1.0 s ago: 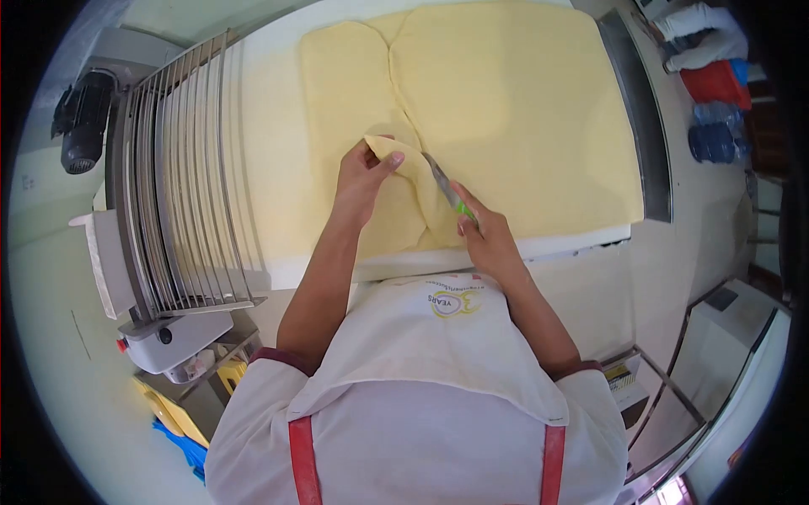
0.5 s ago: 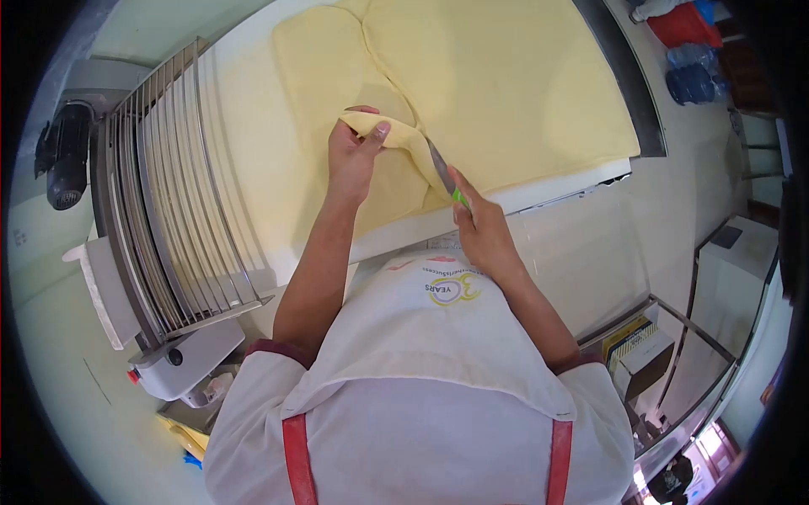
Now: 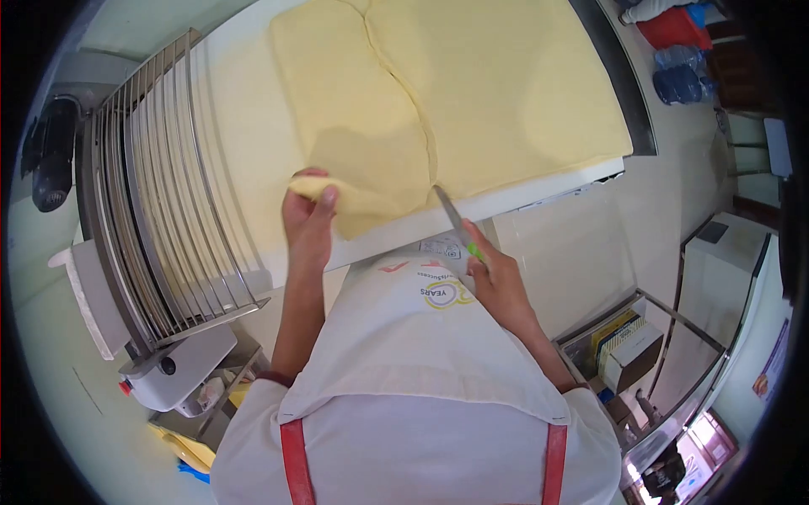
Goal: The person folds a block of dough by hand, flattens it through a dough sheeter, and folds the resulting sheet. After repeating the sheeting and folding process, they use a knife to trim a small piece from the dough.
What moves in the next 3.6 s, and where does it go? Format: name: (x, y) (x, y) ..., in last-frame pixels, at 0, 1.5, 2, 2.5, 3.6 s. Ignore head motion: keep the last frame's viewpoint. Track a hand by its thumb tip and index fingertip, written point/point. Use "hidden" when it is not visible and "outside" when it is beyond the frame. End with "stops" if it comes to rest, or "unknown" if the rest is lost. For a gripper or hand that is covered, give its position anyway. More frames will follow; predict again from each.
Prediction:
knife with green handle: (463, 231) (444, 53) (451, 114) (441, 111) (480, 129)
small strip of dough: (344, 196) (425, 108) (431, 103) (433, 98) (419, 47)
left hand: (333, 188)/(320, 172) (414, 119)/(409, 131) (419, 114)/(407, 125) (417, 116)/(408, 125) (363, 57)/(356, 43)
right hand: (479, 259)/(478, 216) (441, 89)/(450, 84) (479, 140)/(458, 113) (463, 139)/(442, 108) (427, 38)/(412, 33)

